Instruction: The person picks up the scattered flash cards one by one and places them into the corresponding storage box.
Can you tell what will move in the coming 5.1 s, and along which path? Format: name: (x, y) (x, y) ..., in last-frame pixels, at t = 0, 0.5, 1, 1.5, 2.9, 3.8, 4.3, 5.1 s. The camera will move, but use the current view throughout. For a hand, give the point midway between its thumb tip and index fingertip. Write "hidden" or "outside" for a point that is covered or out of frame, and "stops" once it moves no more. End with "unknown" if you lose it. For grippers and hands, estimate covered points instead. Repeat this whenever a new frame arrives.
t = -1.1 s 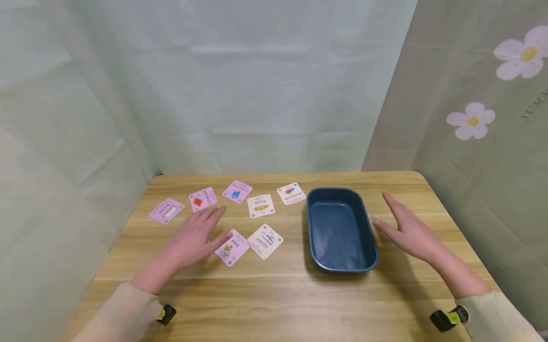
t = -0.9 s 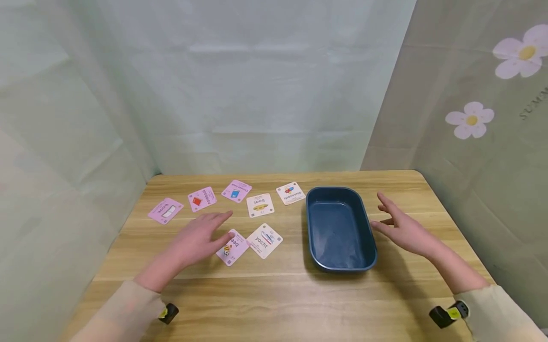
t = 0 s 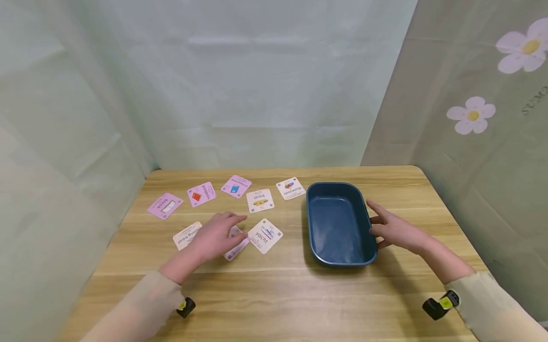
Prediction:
left hand: (237, 228) (242, 231) (247, 232) (251, 233) (252, 239) (252, 236) (253, 235) (249, 226)

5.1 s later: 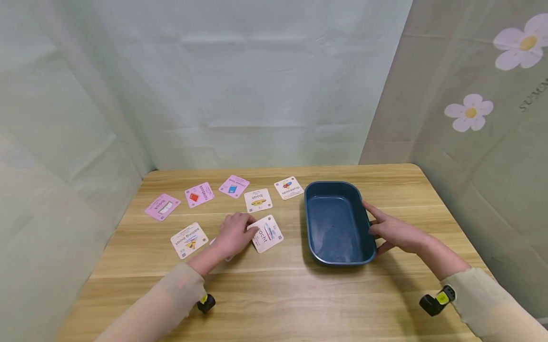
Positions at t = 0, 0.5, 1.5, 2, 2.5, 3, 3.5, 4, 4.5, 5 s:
cream yacht flash card: (266, 234) (265, 235) (265, 233) (264, 229) (268, 220) (275, 213) (286, 204) (297, 191) (312, 189) (322, 187)
left hand: (247, 227) (246, 227) (245, 225) (245, 221) (248, 213) (255, 206) (263, 197) (273, 186) (290, 182) (301, 178)

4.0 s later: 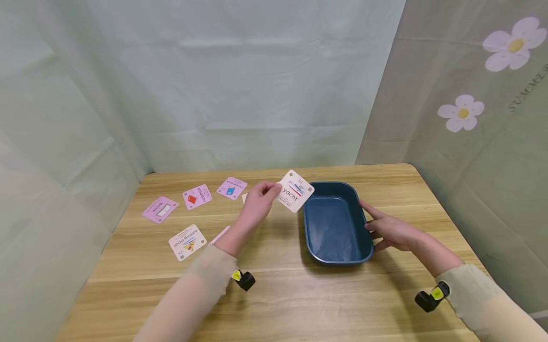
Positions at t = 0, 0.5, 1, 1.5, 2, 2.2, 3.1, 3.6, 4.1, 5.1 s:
cream yacht flash card: (295, 191) (309, 189) (319, 187) (327, 192) (332, 198) (334, 202) (337, 219) (338, 221) (339, 223) (337, 229)
left hand: (271, 187) (287, 182) (299, 179) (309, 183) (315, 188) (318, 191) (324, 207) (325, 209) (326, 211) (328, 206)

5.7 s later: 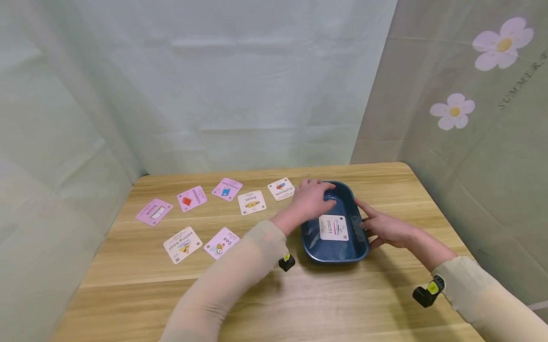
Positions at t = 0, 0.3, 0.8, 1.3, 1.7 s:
left hand: (327, 193) (323, 186) (308, 180) (288, 176) (275, 176)

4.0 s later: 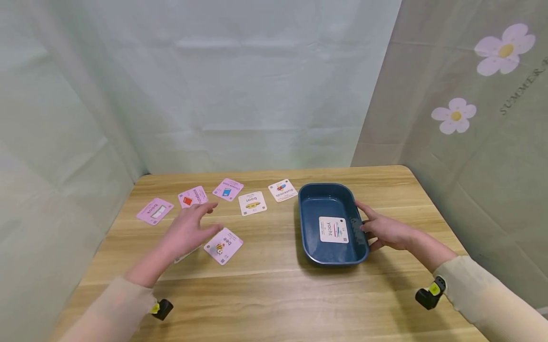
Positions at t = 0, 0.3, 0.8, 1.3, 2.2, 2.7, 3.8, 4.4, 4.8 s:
left hand: (209, 216) (209, 222) (207, 232) (203, 245) (204, 253) (205, 254) (204, 254) (202, 251) (199, 248)

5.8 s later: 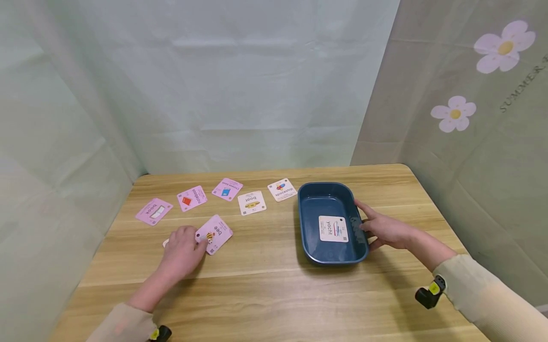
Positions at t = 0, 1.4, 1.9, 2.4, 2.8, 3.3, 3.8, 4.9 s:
pink bee flash card: (213, 235) (221, 227) (221, 224) (229, 219) (235, 218) (243, 216) (248, 215) (265, 206)
left hand: (190, 240) (198, 232) (199, 228) (206, 225) (213, 223) (221, 219) (226, 216) (242, 210)

